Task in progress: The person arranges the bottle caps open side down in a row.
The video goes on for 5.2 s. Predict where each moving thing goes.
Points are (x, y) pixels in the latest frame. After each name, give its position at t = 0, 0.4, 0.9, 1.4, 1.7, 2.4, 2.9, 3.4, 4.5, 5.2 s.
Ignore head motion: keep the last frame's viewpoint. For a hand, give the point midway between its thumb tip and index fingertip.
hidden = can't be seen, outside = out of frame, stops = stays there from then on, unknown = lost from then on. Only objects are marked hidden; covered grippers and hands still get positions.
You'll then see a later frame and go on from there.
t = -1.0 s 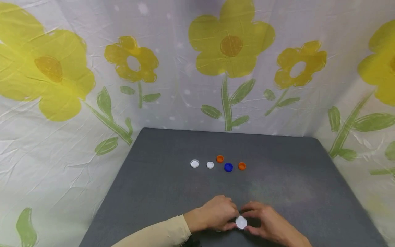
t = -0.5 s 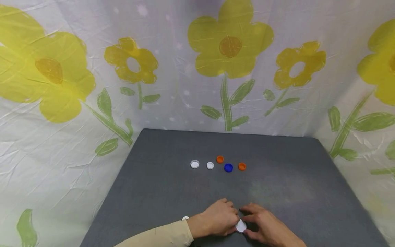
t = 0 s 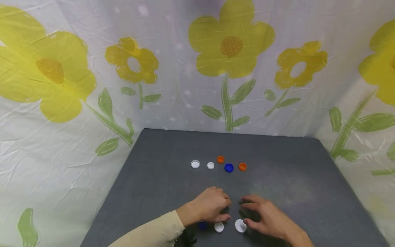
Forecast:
translucent white bottle cap: (195, 164) (195, 164) (195, 164) (195, 164) (195, 164) (195, 163) (195, 163) (196, 165) (203, 177) (201, 173)
left hand: (226, 211) (208, 190) (190, 171) (186, 163) (186, 162) (186, 166) (188, 165) (189, 168) (198, 176) (195, 176)
right hand: (237, 212) (229, 189) (212, 169) (200, 161) (196, 161) (194, 165) (194, 164) (194, 167) (201, 178) (202, 174)

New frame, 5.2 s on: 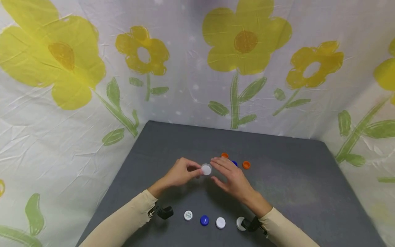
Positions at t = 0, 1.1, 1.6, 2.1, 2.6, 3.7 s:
translucent white bottle cap: (206, 169) (200, 176) (194, 185) (193, 188) stops
left hand: (200, 172) (193, 176) (187, 185) (185, 188) (183, 188) (201, 161)
right hand: (207, 171) (198, 176) (193, 186) (192, 190) (194, 191) (214, 158)

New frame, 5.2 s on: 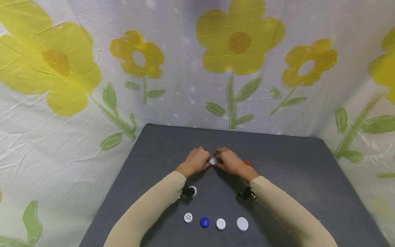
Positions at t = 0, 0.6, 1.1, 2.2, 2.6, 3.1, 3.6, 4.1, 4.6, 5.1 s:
white bottle cap with green logo: (213, 161) (213, 163) (211, 170) (209, 176) (209, 175) (210, 175) (208, 179) (207, 187) (206, 192) (207, 194)
left hand: (206, 162) (207, 163) (206, 171) (204, 177) (203, 177) (203, 175) (203, 179) (200, 189) (199, 192) (198, 192)
right hand: (211, 162) (211, 163) (211, 170) (209, 176) (209, 175) (209, 175) (206, 179) (205, 188) (204, 192) (204, 194)

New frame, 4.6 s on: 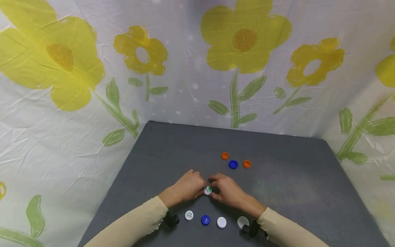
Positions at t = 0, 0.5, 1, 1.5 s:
left hand: (201, 190) (200, 190) (198, 180) (209, 161)
right hand: (206, 191) (206, 192) (213, 180) (221, 160)

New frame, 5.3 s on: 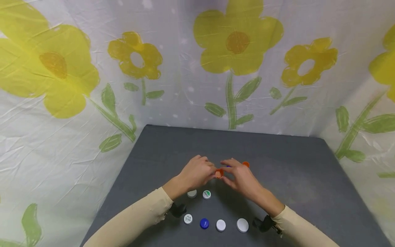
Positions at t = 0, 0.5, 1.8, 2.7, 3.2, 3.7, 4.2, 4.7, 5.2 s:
orange bottle cap: (219, 174) (217, 182) (214, 174) (219, 177) (220, 190) (220, 195) stops
left hand: (212, 174) (210, 183) (209, 175) (213, 178) (214, 191) (213, 196) (212, 196) (209, 184) (216, 169)
right hand: (217, 173) (214, 182) (214, 175) (217, 177) (219, 189) (219, 196) (219, 197) (225, 181) (232, 166)

